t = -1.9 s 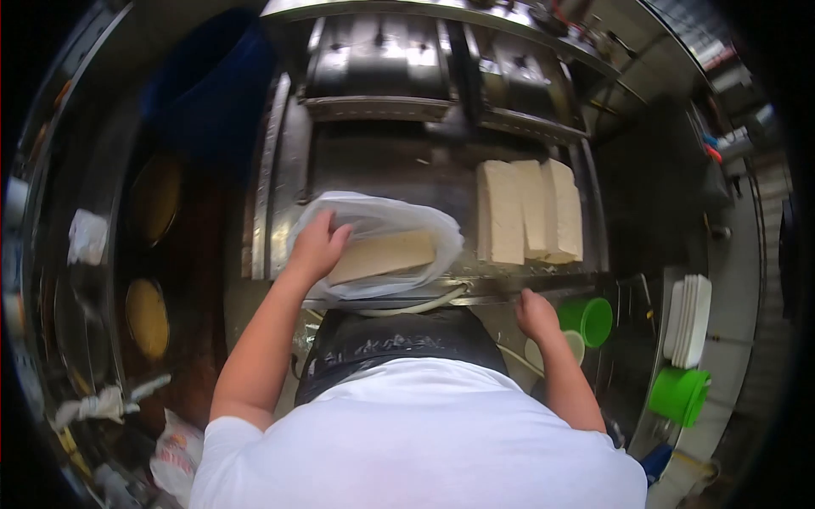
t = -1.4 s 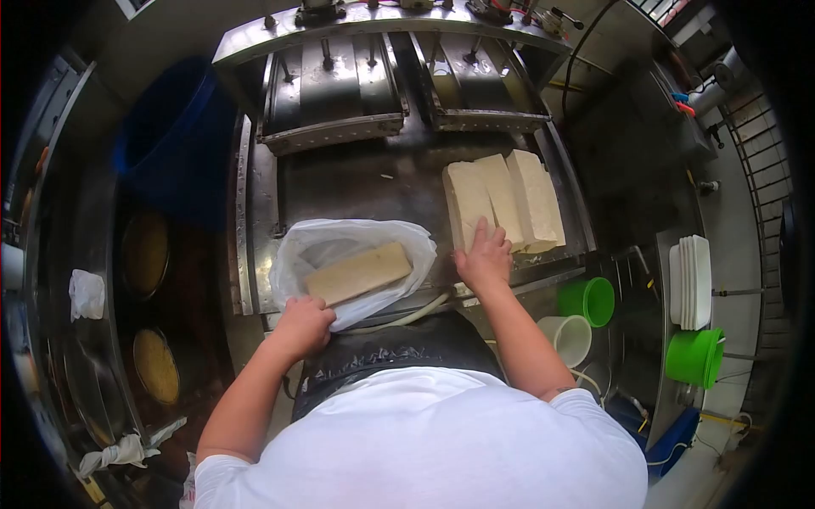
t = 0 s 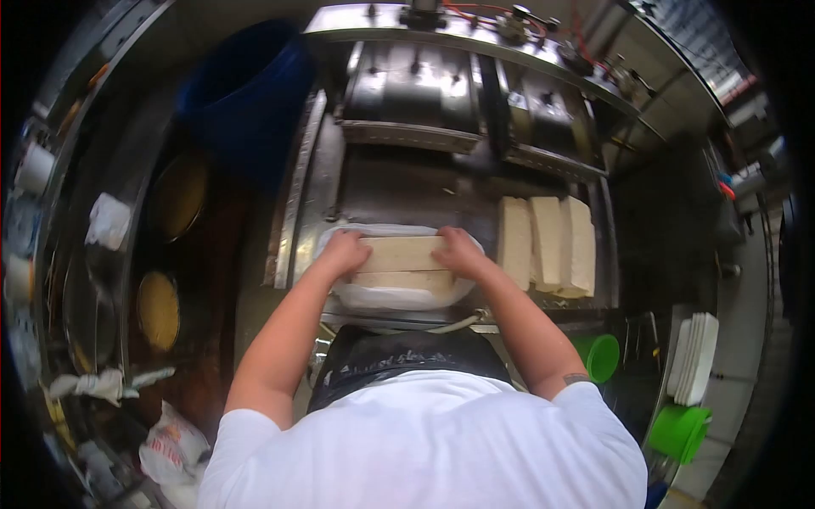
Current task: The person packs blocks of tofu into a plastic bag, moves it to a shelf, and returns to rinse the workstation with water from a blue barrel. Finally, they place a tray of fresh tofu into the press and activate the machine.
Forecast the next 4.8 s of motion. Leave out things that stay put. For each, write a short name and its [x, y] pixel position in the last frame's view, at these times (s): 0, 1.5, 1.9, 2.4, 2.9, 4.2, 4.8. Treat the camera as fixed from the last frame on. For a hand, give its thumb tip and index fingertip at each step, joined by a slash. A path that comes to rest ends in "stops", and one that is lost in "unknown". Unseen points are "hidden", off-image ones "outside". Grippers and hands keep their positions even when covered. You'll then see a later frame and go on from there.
white plastic bag: [400, 290] [400, 290] [400, 290] [400, 290] [400, 290] [401, 260] [400, 235]
tofu block: [401, 253] hidden hidden [419, 265] hidden hidden hidden
tofu block: [578, 244] [391, 255] [400, 254] [396, 238] [407, 249] stops
tofu block: [546, 241] [546, 241] [546, 241] [546, 241] [546, 241] [522, 225] [387, 303]
left hand: [366, 248]/[358, 228] [363, 246]/[354, 227] [372, 249]/[350, 225] [367, 258]/[355, 224] [374, 231]/[367, 222] [399, 305]/[394, 291] [367, 285]/[363, 278]
right hand: [434, 251]/[439, 231] [430, 276]/[408, 243] [444, 275]/[437, 233] [418, 234]/[428, 220] [448, 247]/[458, 234] [531, 254]/[533, 227] [428, 322]/[409, 287]

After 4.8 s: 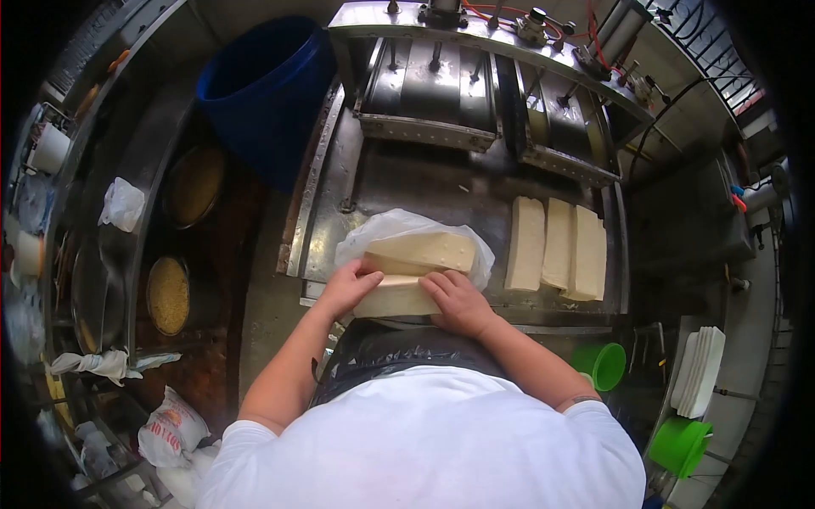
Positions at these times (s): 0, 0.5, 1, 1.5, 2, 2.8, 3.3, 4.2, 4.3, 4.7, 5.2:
white plastic bag: [414, 229] [414, 229] [418, 259] [445, 268] [443, 257] [429, 257] [387, 254] [140, 260] [136, 235] [116, 161] [162, 167]
tofu block: [420, 249] [420, 249] [420, 249] [420, 249] [420, 249] [423, 244] [342, 242] [159, 271] [152, 246] hidden hidden
tofu block: [397, 295] [407, 276] [420, 276] [420, 276] [420, 276] [403, 259] hidden hidden hidden hidden hidden
left hand: [379, 276]/[375, 269] [373, 279]/[356, 251] [391, 268]/[378, 254] [390, 295]/[381, 243] [385, 285]/[382, 236] [329, 230]/[328, 207] [251, 242]/[262, 250] [95, 293]/[101, 291] [89, 268]/[94, 265] [91, 179]/[93, 175] [111, 229]/[112, 226]
right hand: [437, 315]/[421, 280] [449, 299]/[452, 263] [489, 267]/[514, 244] [549, 261]/[558, 244] [511, 274]/[511, 236] [500, 217]/[491, 209] [481, 151]/[478, 141] [133, 196]/[135, 196] [124, 174]/[126, 174] [100, 146]/[103, 136] [149, 157]/[150, 141]

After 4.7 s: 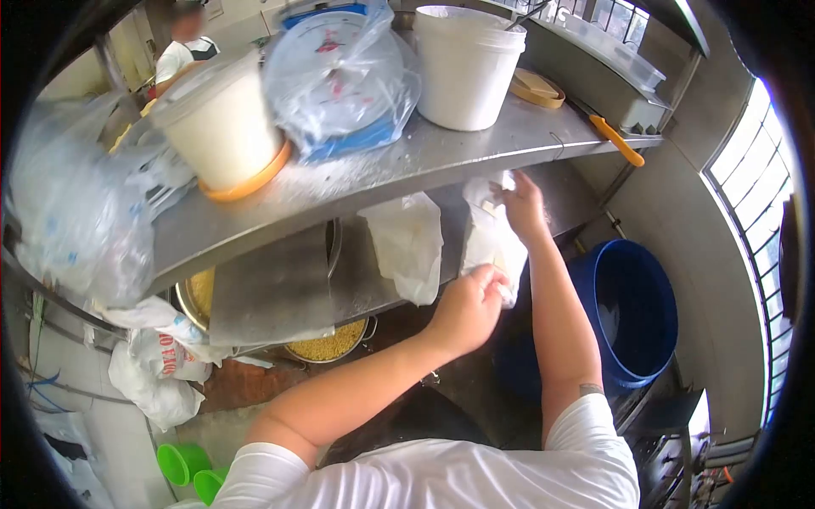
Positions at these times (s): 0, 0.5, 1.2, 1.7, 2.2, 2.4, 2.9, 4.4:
white plastic bag: [492, 237] [475, 254] [423, 193] stops
left hand: [495, 282]/[501, 278] [410, 326]/[406, 307] [291, 423]/[289, 413] outside outside [145, 508]/outside [85, 474]/[83, 472] outside
right hand: [497, 185]/[506, 172] [486, 241]/[500, 222] [426, 344]/[428, 346] [263, 430]/[267, 424] [243, 428]/[249, 426] [173, 434]/[178, 433] [165, 466]/[169, 465] unknown

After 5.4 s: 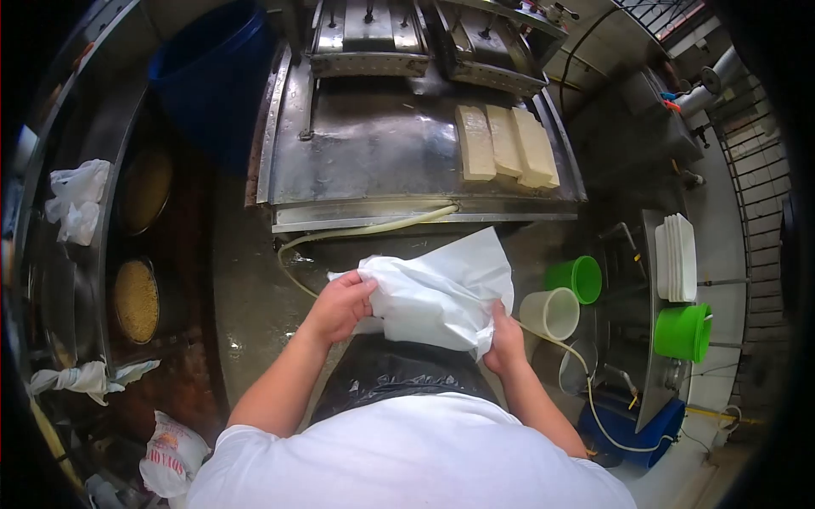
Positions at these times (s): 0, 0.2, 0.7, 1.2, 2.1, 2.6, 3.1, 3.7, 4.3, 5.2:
white plastic bag: [439, 293] [409, 288] [418, 302] [486, 300] [409, 190] [392, 146] [393, 138] [405, 157] [403, 156] [394, 164]
left hand: [370, 276]/[385, 271] [343, 253]/[345, 260] [317, 283]/[337, 276] [547, 330]/[537, 330] [349, 177]/[350, 168] [302, 150]/[313, 142] [398, 151]/[384, 124] [438, 157]/[425, 148] [398, 181]/[385, 166] [373, 184]/[363, 151]
right hand: [497, 296]/[479, 294] [488, 296]/[504, 277] [480, 272]/[482, 280] [494, 280]/[498, 262] [477, 197]/[473, 189] [460, 134]/[456, 125] [437, 131]/[439, 124] [424, 165]/[411, 149] [435, 141]/[420, 136] [431, 160]/[413, 140]

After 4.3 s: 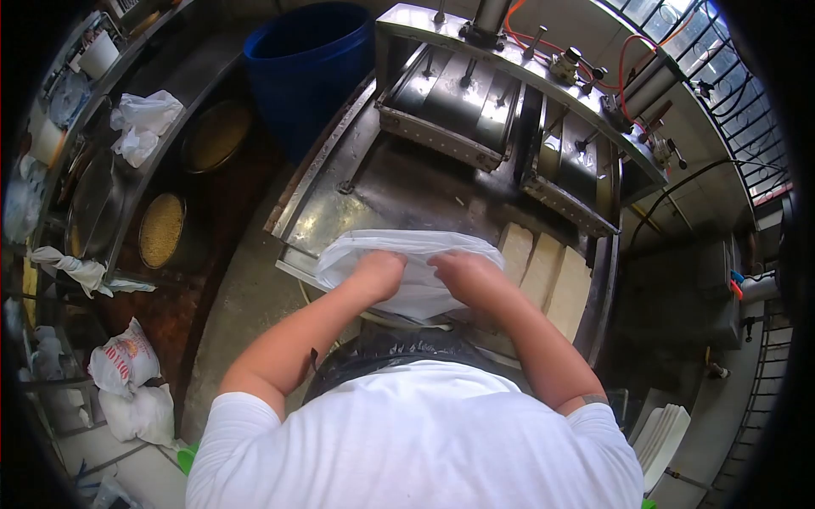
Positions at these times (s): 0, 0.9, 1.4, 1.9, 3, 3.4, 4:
tofu block: [513, 255] [513, 255] [513, 255] [513, 255] [504, 273] [499, 271] [545, 189]
left hand: [399, 285]/[396, 262] [380, 272]/[387, 234] [406, 277]/[406, 256] [427, 288]/[426, 269] [423, 300]/[419, 283] [388, 302]/[379, 288] [443, 201]/[468, 230]
right hand: [441, 275]/[432, 261] [445, 277]/[439, 247] [538, 296]/[563, 282] [552, 301]/[581, 291] [515, 234]/[535, 232] [492, 243]/[523, 222] [575, 172]/[622, 159]

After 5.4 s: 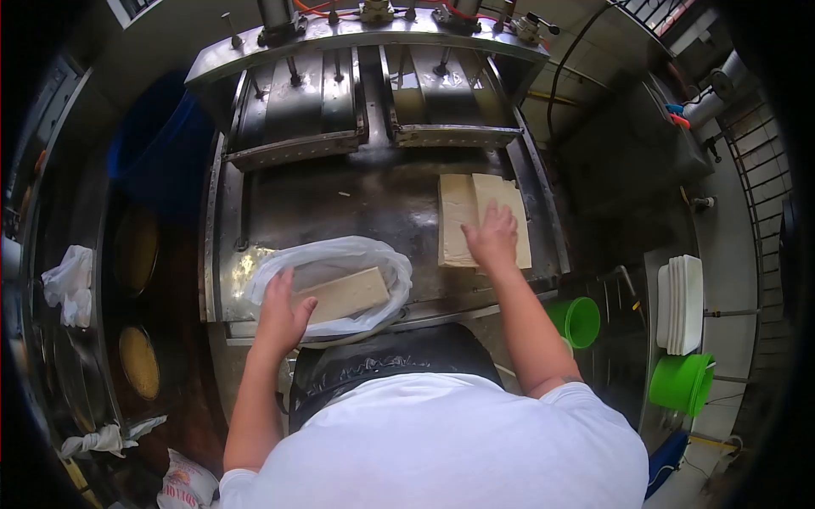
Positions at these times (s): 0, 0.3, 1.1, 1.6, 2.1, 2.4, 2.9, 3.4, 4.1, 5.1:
white plastic bag: [329, 277] [329, 278] [328, 278] [327, 280] [325, 279] [323, 286] [323, 286] [323, 286] [329, 274] [309, 290]
tofu block: hidden hidden [514, 216] [513, 217] [517, 222] [488, 220] [318, 275] [327, 266] [336, 264] hidden
tofu block: [500, 216] [500, 218] [415, 215] [415, 215] [415, 215] [415, 215] [415, 215] [415, 215] [414, 210] [304, 282]
left hand: [309, 299]/[289, 265] [332, 303]/[318, 280] [321, 313]/[309, 294] [338, 305]/[325, 285] [313, 318]/[300, 301] [326, 298]/[312, 277] [283, 273]/[281, 270] [291, 269]/[277, 260] [323, 341]/[314, 341] [260, 252]/[281, 257]
right hand: [465, 222]/[488, 196] [480, 230]/[508, 206] [504, 228]/[530, 215] [505, 230]/[525, 217] [511, 234]/[529, 210] [500, 230]/[488, 213] [363, 244]/[355, 237] [367, 254]/[364, 230] [389, 214]/[421, 187] [328, 295]/[293, 272]

